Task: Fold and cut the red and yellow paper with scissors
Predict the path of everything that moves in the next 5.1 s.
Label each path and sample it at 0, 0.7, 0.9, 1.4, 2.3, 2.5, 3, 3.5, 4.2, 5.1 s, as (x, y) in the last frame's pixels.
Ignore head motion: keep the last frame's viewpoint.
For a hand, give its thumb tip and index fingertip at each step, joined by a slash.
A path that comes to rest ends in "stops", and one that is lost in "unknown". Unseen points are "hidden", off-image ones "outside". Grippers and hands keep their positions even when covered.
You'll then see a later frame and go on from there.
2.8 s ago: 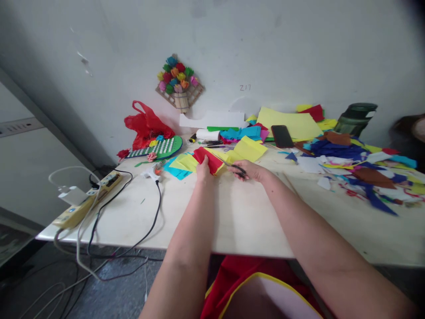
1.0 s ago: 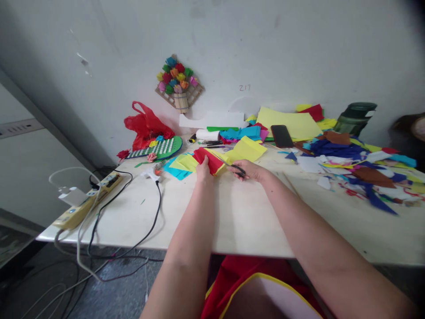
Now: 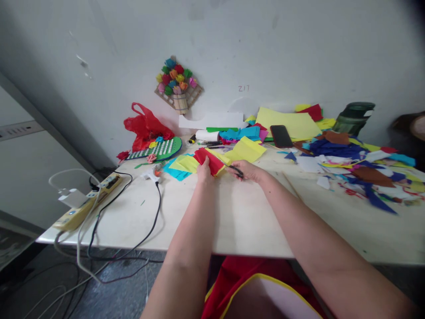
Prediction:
right hand: (241, 172)/(249, 175) (240, 174)/(250, 175) (242, 172)/(248, 175) (240, 171)/(248, 174) (239, 173)/(248, 173) (239, 172)/(247, 173) (240, 175)/(246, 166) (241, 171)/(244, 174) (242, 170)/(248, 174) (242, 169)/(248, 173)

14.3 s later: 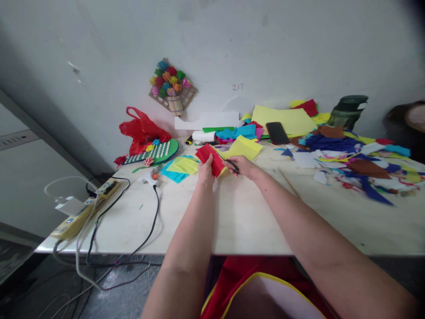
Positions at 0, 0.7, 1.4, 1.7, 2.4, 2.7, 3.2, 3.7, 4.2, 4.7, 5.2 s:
folded red and yellow paper: (212, 160) (212, 161) (212, 160) (213, 160) (213, 161) (210, 161) (213, 163) (218, 164) stops
black-handled scissors: (228, 162) (229, 163) (229, 162) (229, 162) (229, 162) (235, 164) (244, 150) (232, 153) (232, 153) (229, 156) (226, 157)
left hand: (229, 156)/(228, 156) (230, 156)/(229, 156) (230, 156)/(229, 155) (230, 157)/(228, 156) (231, 158)/(229, 156) (228, 158)/(226, 157) (230, 159)/(228, 159) (236, 160)/(233, 158) (237, 160)/(234, 158) (234, 159)/(232, 159) (231, 159)/(230, 159)
right hand: (238, 165)/(243, 170) (241, 163)/(244, 170) (240, 165)/(244, 170) (241, 164)/(244, 171) (239, 167)/(242, 170) (249, 165)/(248, 172) (253, 157)/(255, 156) (240, 165)/(245, 159) (240, 164)/(245, 160) (239, 169)/(242, 161) (237, 171)/(240, 163)

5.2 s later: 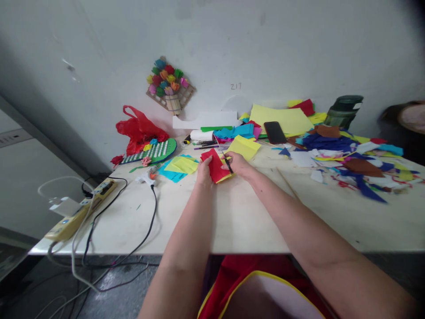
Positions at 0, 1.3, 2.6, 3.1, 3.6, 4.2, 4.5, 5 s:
black-handled scissors: (224, 157) (227, 159) (237, 167) (237, 167) (236, 167) (233, 167) (229, 166) (227, 166)
right hand: (235, 171)/(238, 162) (238, 166)/(242, 166) (249, 172)/(255, 175) (249, 172)/(256, 175) (248, 173)/(256, 175) (245, 172)/(252, 175) (241, 172)/(246, 173) (238, 171)/(245, 173)

